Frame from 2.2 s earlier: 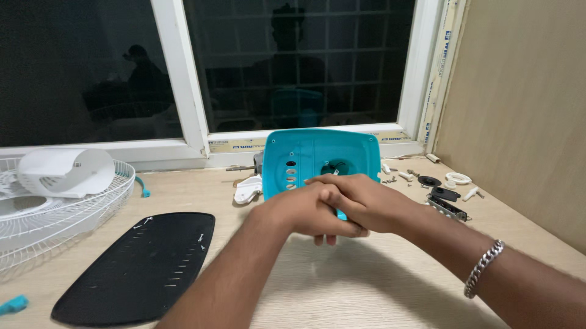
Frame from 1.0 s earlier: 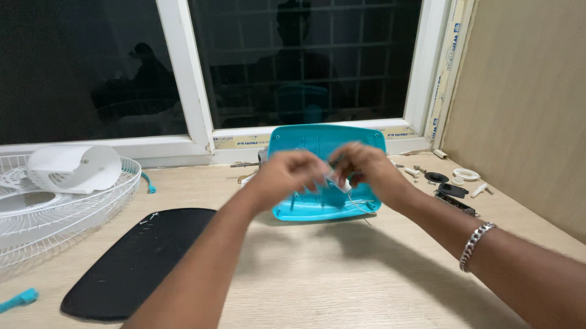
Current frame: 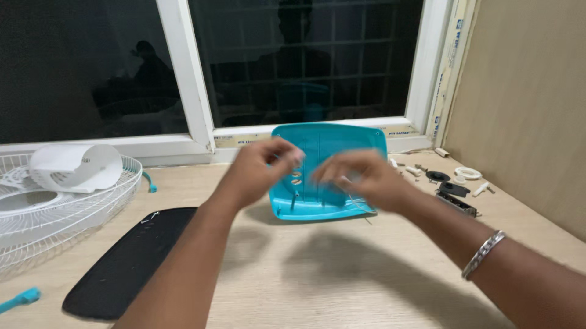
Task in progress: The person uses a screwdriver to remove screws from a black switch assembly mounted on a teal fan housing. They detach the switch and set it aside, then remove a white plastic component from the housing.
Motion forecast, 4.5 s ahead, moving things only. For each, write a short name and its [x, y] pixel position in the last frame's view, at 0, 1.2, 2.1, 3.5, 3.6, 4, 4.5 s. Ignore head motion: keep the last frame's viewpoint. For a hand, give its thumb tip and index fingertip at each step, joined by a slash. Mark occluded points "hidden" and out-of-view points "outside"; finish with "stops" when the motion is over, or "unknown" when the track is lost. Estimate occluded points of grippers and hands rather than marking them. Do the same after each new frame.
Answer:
left hand: [300, 159]/[299, 156] [263, 167]/[252, 176] [287, 201]/[269, 181] [213, 230]/[196, 237] [215, 235]/[198, 236] [209, 238]/[200, 238] [217, 205]/[215, 211]
right hand: [324, 180]/[316, 181] [365, 141]/[372, 139] [442, 205]/[456, 195] [348, 195]/[357, 194] [343, 195]/[354, 194] [338, 193]/[348, 194] [344, 191]/[350, 176]

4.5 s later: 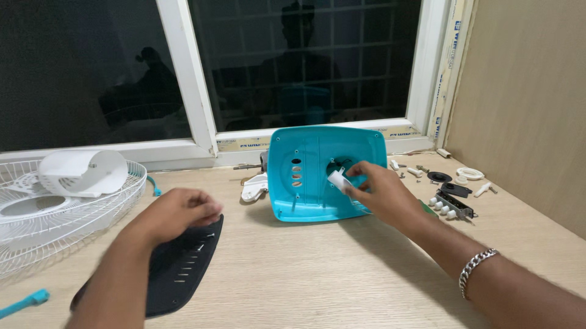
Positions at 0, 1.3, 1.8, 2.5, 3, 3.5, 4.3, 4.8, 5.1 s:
teal fan housing: [327, 173] [327, 173] [327, 173] [327, 173] [316, 181] stops
white cylindrical capacitor with wires: [340, 181] [332, 227] [332, 221] [324, 177] [327, 183] [327, 181] [329, 180] stops
small metal screw: hidden [341, 188] hidden hidden hidden hidden hidden [326, 160] [331, 162]
left hand: [218, 208]/[217, 214] [344, 190]/[330, 166] [339, 234]/[338, 210] [327, 178]/[317, 166] [329, 182]/[323, 173] [326, 179]/[320, 168] [328, 174]/[323, 163] stops
right hand: [343, 193]/[349, 178] [347, 190]/[339, 191] [368, 172]/[364, 167] [361, 187]/[358, 182] [359, 194]/[355, 189] [372, 170]/[366, 162] [344, 192]/[341, 185] [330, 159]/[326, 153] [339, 166]/[333, 161]

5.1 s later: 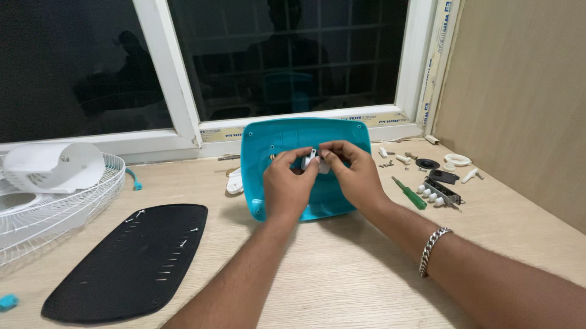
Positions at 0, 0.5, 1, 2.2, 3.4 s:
white cylindrical capacitor with wires: [319, 165] [316, 166] [315, 168] [314, 171] [352, 186]
small metal screw: [318, 151] [315, 155] [309, 156] hidden [332, 215]
left hand: [316, 160]/[310, 151] [311, 162]/[307, 151] [313, 160]/[309, 151] [310, 166]/[306, 162] [337, 172]/[327, 180]
right hand: [326, 154]/[321, 150] [322, 159]/[317, 157] [318, 157]/[313, 155] [347, 181]/[346, 176] [350, 140]/[337, 148]

